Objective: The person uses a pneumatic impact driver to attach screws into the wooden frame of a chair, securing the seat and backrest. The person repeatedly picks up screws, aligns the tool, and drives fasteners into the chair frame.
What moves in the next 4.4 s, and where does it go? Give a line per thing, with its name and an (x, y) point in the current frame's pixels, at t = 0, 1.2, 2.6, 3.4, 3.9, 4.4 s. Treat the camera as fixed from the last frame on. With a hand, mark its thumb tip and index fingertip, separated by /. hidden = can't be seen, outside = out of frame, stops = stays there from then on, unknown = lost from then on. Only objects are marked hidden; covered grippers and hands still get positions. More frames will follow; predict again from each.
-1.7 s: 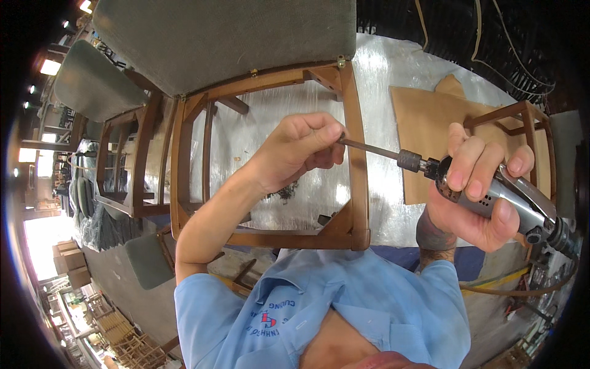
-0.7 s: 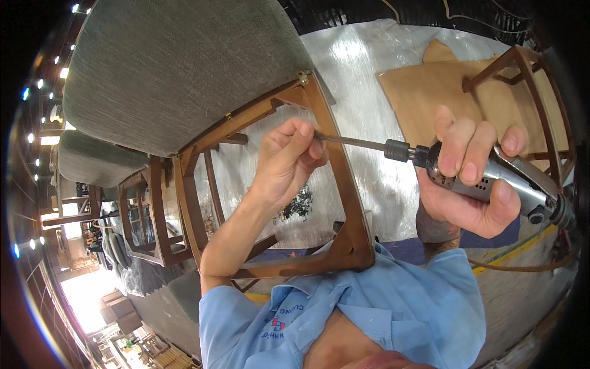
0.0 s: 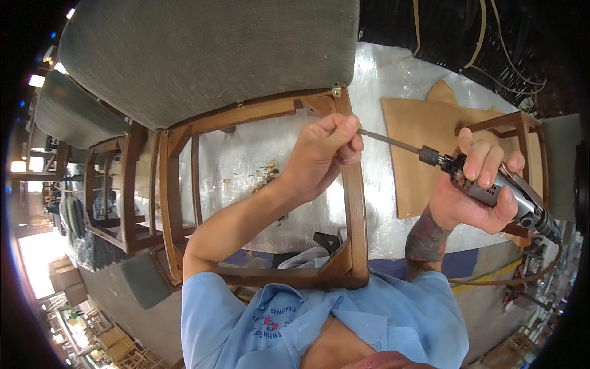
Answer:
grey pneumatic driver: (489, 189) (400, 44) (254, 140) (200, 212) (188, 168) (208, 188)
small black screws: (359, 130) hidden hidden (235, 146) hidden hidden
left hand: (350, 120)/(356, 136) (341, 139)/(346, 138) (245, 140)/(257, 145) (225, 133)/(234, 138) (209, 131)/(219, 135) (204, 143)/(217, 142)
right hand: (509, 199)/(515, 161) (367, 42)/(365, 18) (210, 121)/(203, 80) (176, 186)/(159, 155) (152, 184)/(144, 170) (154, 199)/(146, 181)

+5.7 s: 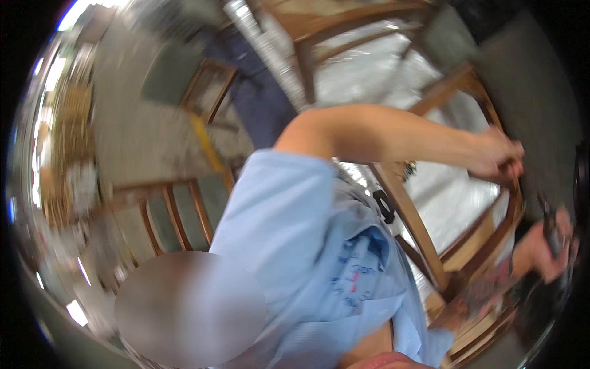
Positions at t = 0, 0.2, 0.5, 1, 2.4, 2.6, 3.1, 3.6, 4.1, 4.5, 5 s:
grey pneumatic driver: (551, 231) (560, 232) hidden (572, 174) (567, 147) (562, 174) (450, 258) (437, 241) stops
wooden chair with green backrest: (502, 152) (502, 152) (502, 152) (502, 152) (502, 152) (502, 152) (491, 126) (504, 211) (503, 347) outside outside
left hand: (518, 148)/(519, 163) (528, 159)/(521, 175) (496, 171)/(488, 174) (456, 184)/(448, 173) (437, 157)/(439, 154) (452, 153)/(467, 147) (412, 96)/(421, 76) (474, 144)/(486, 128) (517, 250)/(536, 233) outside (310, 351)/(308, 351)

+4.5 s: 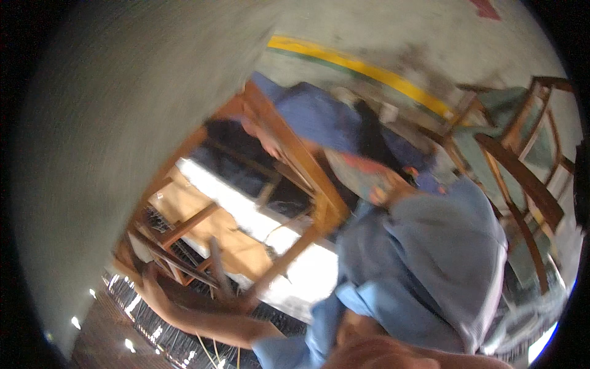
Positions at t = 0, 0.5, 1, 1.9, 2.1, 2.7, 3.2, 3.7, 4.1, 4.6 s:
wooden chair with green backrest: (180, 166) (280, 21) (272, 26) (225, 51) stops
wooden chair with green backrest: (175, 244) (175, 244) (175, 244) (175, 244) (175, 244) (162, 216) (151, 249) (221, 349) (307, 362) (325, 367)
left hand: (158, 248)/(149, 236) (252, 40)/(253, 34) (241, 65)/(237, 61) (312, 219)/(311, 219) (311, 245)/(311, 242) (250, 296)/(253, 292) (160, 274)/(156, 264) (270, 368)/(263, 362) (345, 365)/(348, 358) (369, 363)/(368, 356)
right hand: (267, 144)/(274, 155) (347, 60)/(348, 70) (319, 54)/(319, 60) (274, 147)/(279, 147) (165, 228)/(165, 217) (161, 219)/(164, 217) (196, 190)/(201, 190) (236, 262)/(232, 253) (273, 320)/(273, 312) (293, 332)/(294, 324)

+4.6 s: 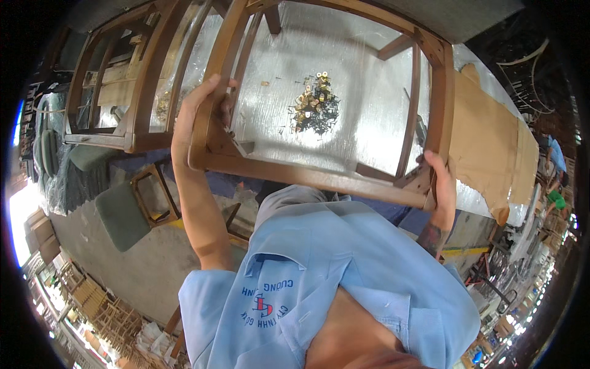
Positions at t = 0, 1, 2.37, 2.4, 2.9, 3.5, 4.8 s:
wooden chair with green backrest: (341, 23) (316, 2) stops
small brass bracket: hidden hidden (192, 203) (192, 203) (372, 9) (388, 17) hidden
small brass bracket: hidden hidden hidden hidden (169, 97) (183, 105) (303, 90)
left hand: (217, 76)/(234, 86) (298, 99)/(294, 94) (194, 202)/(210, 203) (184, 198)/(199, 199) (181, 84)/(194, 79) (191, 88)/(205, 82) (250, 47)/(286, 69)
right hand: (433, 149)/(427, 148) (403, 140)/(398, 142) (221, 200)/(216, 175) (203, 205)/(195, 179) (376, 9)/(375, 13) (376, 6)/(394, 15) (268, 89)/(271, 73)

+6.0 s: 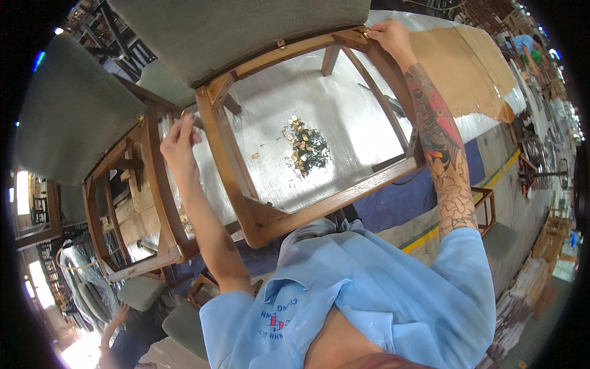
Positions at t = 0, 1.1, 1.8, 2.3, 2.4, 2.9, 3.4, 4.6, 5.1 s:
grey pneumatic driver: (347, 147) (347, 147) (347, 147) (386, 99) (387, 99) (414, 118) (440, 140) (471, 144) (369, 180)
small brass bracket: (187, 113) (197, 87) stops
left hand: (187, 118)/(192, 118) (196, 89)/(193, 97) (275, 225)/(277, 230) (324, 171)/(319, 157) (326, 168)/(325, 154) (306, 158)/(308, 157) (310, 151)/(316, 143) (318, 194)/(320, 194) (241, 262)/(242, 252)
right hand: (366, 32)/(372, 31) (358, 25)/(369, 30) (401, 83)/(399, 87) (399, 120)/(399, 118) (398, 122)/(399, 120) (397, 129)/(398, 124) (441, 167)/(431, 157) (488, 148)/(476, 128) (400, 176)/(383, 195)

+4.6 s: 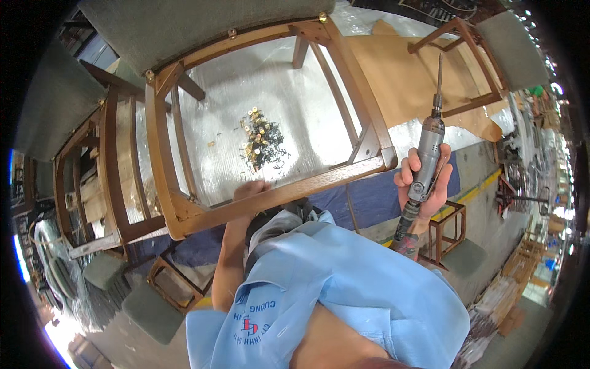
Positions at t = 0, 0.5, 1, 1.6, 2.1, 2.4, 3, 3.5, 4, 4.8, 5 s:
grey pneumatic driver: (427, 161) (264, 199) (181, 262) (194, 256) (195, 244) (189, 236) (160, 177) (152, 167) (154, 159) (153, 152) (154, 152)
small brass bracket: (149, 75) (149, 75) (149, 75) (149, 75) (149, 75) (149, 75) (163, 67) (162, 67) (169, 64) stops
small black screws: hidden hidden (107, 197) (123, 165) (125, 151) (130, 145) hidden hidden hidden hidden hidden
left hand: (264, 190)/(266, 190) (177, 248)/(180, 238) (106, 187)/(120, 190) (118, 149)/(137, 158) (122, 138)/(138, 143) (127, 132)/(144, 139) (165, 75)/(173, 84) (163, 71)/(168, 88) (168, 72)/(179, 85) stops
right hand: (454, 168)/(442, 144) (316, 188)/(292, 207) (202, 260)/(196, 269) (214, 255)/(205, 263) (214, 242)/(205, 250) (207, 232)/(201, 242) (165, 151)/(160, 158) (152, 136)/(148, 146) (156, 126)/(151, 138) (153, 118)/(152, 133) (155, 118)/(152, 133)

